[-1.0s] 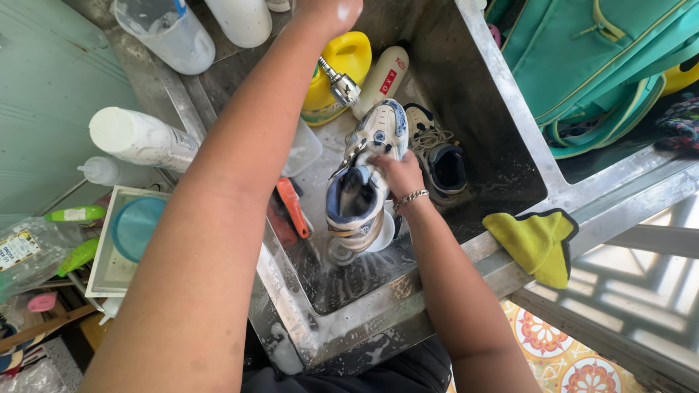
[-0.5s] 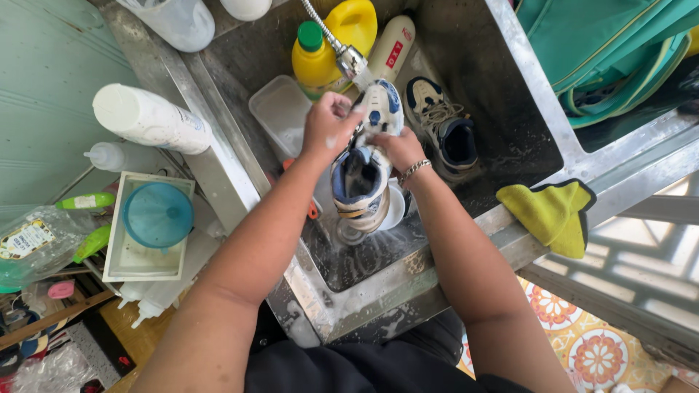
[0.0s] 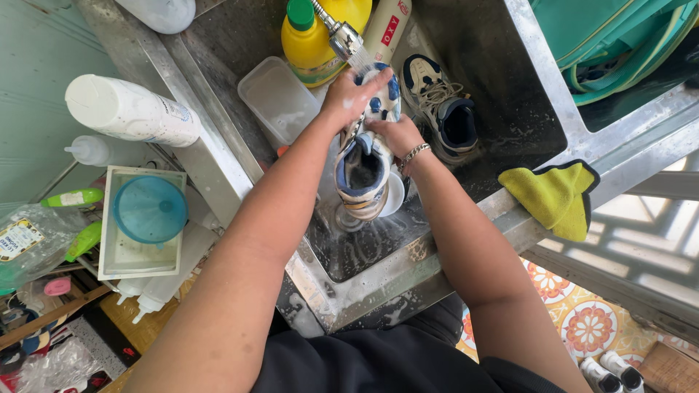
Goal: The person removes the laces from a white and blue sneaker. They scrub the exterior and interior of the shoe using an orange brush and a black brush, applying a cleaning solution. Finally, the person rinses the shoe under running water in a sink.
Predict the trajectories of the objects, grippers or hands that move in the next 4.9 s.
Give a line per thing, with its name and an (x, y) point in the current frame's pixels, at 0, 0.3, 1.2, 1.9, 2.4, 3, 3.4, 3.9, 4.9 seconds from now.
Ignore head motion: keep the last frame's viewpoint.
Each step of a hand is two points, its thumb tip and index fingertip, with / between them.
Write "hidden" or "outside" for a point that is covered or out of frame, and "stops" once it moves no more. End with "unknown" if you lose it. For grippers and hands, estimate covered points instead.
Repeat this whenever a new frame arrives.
white and blue sneaker: (366, 142) (369, 141) (377, 129) (366, 122) (364, 118) (387, 94) (382, 93) (377, 89) (395, 88)
left hand: (389, 75)/(375, 76) (388, 68)/(377, 70) (413, 57)/(392, 75) (377, 104)/(365, 71) (368, 103)/(366, 71) (381, 103)/(373, 96) (361, 97)/(362, 89) (363, 85)/(363, 89) (389, 70)/(389, 80)
right hand: (368, 122)/(370, 121) (372, 119)/(369, 123) (383, 108)/(382, 118) (372, 109)/(382, 103) (369, 110)/(374, 102) (393, 90)/(406, 85) (392, 77)/(404, 83) (381, 83)/(400, 59) (404, 79)/(402, 74)

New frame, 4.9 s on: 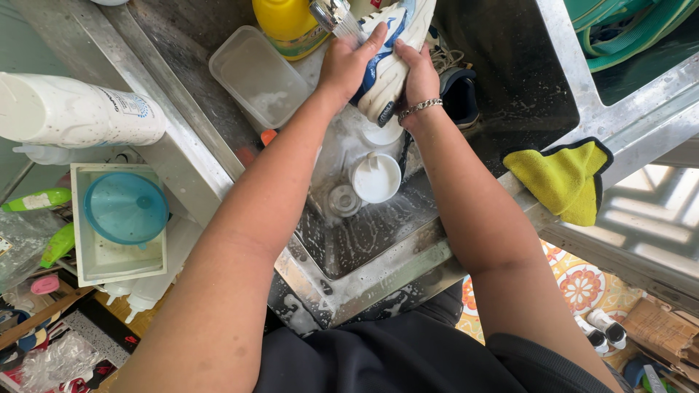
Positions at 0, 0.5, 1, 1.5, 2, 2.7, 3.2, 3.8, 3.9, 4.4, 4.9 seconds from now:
white and blue sneaker: (391, 52) (395, 48) (394, 51) (398, 54) (397, 55) (396, 59) (390, 75) (442, 48) (438, 51) (434, 37) (380, 67)
left hand: (384, 32)/(385, 43) (397, 35)/(392, 44) (399, 36)/(391, 55) (401, 40)/(396, 43) (401, 62)/(399, 54) (406, 76)/(403, 65) (400, 51)/(412, 66) (376, 39)/(400, 49) (376, 43)/(397, 51) (383, 44)/(390, 34) (353, 48)/(367, 54)
right hand: (402, 42)/(398, 34) (410, 36)/(386, 41) (409, 39)/(383, 45) (413, 42)/(389, 46) (412, 43)/(390, 49) (410, 47)/(391, 51) (409, 65)/(385, 70) (453, 33)/(486, 4) (449, 44)/(495, 2) (429, 64)/(497, 7) (396, 59)/(411, 19)

